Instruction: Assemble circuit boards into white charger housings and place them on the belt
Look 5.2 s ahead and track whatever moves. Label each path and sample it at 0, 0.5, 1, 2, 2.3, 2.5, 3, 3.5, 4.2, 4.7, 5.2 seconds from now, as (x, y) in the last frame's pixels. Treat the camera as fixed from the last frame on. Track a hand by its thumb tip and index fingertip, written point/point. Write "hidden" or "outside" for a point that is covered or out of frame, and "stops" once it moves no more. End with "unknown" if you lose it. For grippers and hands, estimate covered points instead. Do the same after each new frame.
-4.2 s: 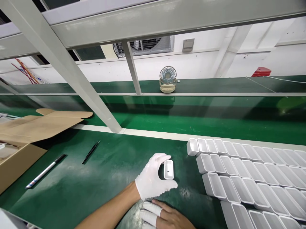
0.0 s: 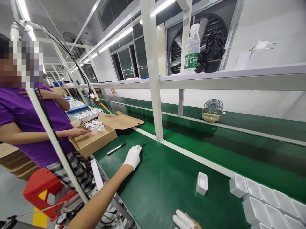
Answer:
white charger housing: (202, 183) (202, 183) (202, 183) (202, 183) (202, 183) (203, 169) (187, 153) (188, 156) (196, 181) (198, 188) (199, 189)
circuit board with wired plug cap: hidden outside outside outside (289, 154) (238, 175) (200, 207) (201, 210) (210, 192) (207, 189) (207, 189)
left hand: (137, 154)/(143, 148) (141, 150)/(145, 146) (189, 156)/(191, 150) (195, 158)/(197, 157) (199, 182)/(202, 158) (203, 180)/(204, 159) (192, 160)/(187, 143) (193, 164)/(189, 148) (196, 191)/(204, 176) (198, 196)/(205, 179) (199, 195)/(206, 182)

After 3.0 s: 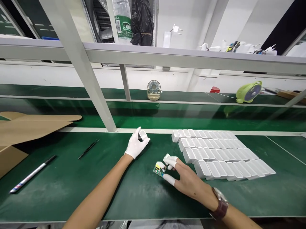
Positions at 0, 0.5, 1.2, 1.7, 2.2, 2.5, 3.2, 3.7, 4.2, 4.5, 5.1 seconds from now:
white charger housing: (142, 135) (144, 137) (154, 153) (156, 157) stops
circuit board with wired plug cap: (160, 169) (161, 171) (164, 154) (162, 154) stops
left hand: (148, 139)/(140, 127) (149, 142)/(143, 130) (155, 160)/(158, 146) (158, 163)/(159, 148) (158, 161)/(160, 149) (157, 161)/(161, 151) stops
right hand: (167, 174)/(165, 159) (167, 171)/(158, 164) (170, 164)/(167, 151) stops

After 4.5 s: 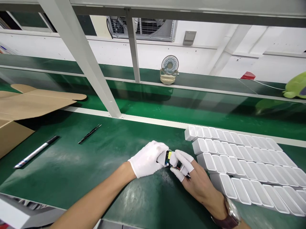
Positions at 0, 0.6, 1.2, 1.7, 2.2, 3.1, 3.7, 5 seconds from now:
white charger housing: (163, 158) (163, 157) (164, 158) (164, 158) (164, 157) (163, 156) (163, 157) (162, 164)
right hand: (176, 170)/(177, 154) (178, 170)/(177, 155) (177, 169)/(177, 155) (177, 169)/(176, 154) (177, 169)/(177, 154) (177, 169)/(178, 154) (177, 169)/(176, 154) (173, 170)/(168, 159)

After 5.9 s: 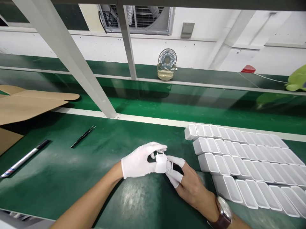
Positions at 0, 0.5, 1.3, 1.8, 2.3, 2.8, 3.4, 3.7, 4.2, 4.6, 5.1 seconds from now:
white charger housing: (161, 165) (162, 157) (149, 167) (149, 166) (156, 161) (156, 165) (163, 161) (163, 162) (161, 158) (162, 159) (156, 133)
circuit board with wired plug cap: hidden (162, 153) hidden hidden (155, 159) (157, 155) (159, 155) (159, 155) (160, 155) (162, 156) (153, 130)
left hand: (160, 169)/(168, 149) (167, 166)/(169, 151) (136, 139)/(152, 132) (153, 154)/(161, 144) (145, 141)/(156, 134) (149, 143)/(155, 132) (171, 174)/(164, 147) (170, 174)/(165, 150) (165, 165)/(162, 155) (163, 167)/(162, 156) (155, 135)/(152, 129)
right hand: (173, 176)/(165, 166) (172, 174)/(164, 165) (162, 171)/(155, 161) (161, 173)/(157, 162) (163, 172)/(155, 162) (163, 168)/(160, 154) (169, 157)/(161, 159) (169, 158)/(161, 159) (164, 165)/(161, 155) (156, 216)/(144, 217) (144, 195)/(148, 192)

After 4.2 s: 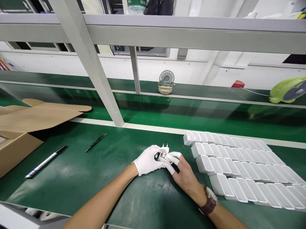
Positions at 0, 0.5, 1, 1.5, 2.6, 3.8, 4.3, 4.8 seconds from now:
white charger housing: (165, 158) (166, 159) (160, 138) (150, 109) (150, 109) (150, 109) hidden hidden
circuit board with wired plug cap: (164, 155) (166, 157) (157, 135) (149, 107) (149, 107) hidden hidden hidden
white charger housing: (188, 138) (188, 138) (188, 138) (188, 138) (162, 137) (158, 145) stops
left hand: (169, 165)/(165, 157) (167, 167)/(166, 158) (159, 140)/(156, 135) (149, 114)/(147, 113) (161, 139)/(163, 133) (162, 152)/(162, 136) (160, 144)/(159, 133) (149, 133)/(152, 131)
right hand: (168, 165)/(165, 155) (163, 203)/(154, 201) (150, 194)/(154, 193) unknown

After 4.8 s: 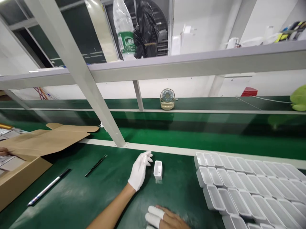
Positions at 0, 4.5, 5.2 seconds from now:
left hand: (146, 155)/(151, 152) outside/(155, 215) (163, 179)/(161, 156)
right hand: (156, 224)/(148, 211) outside/(146, 227) outside/(150, 225)

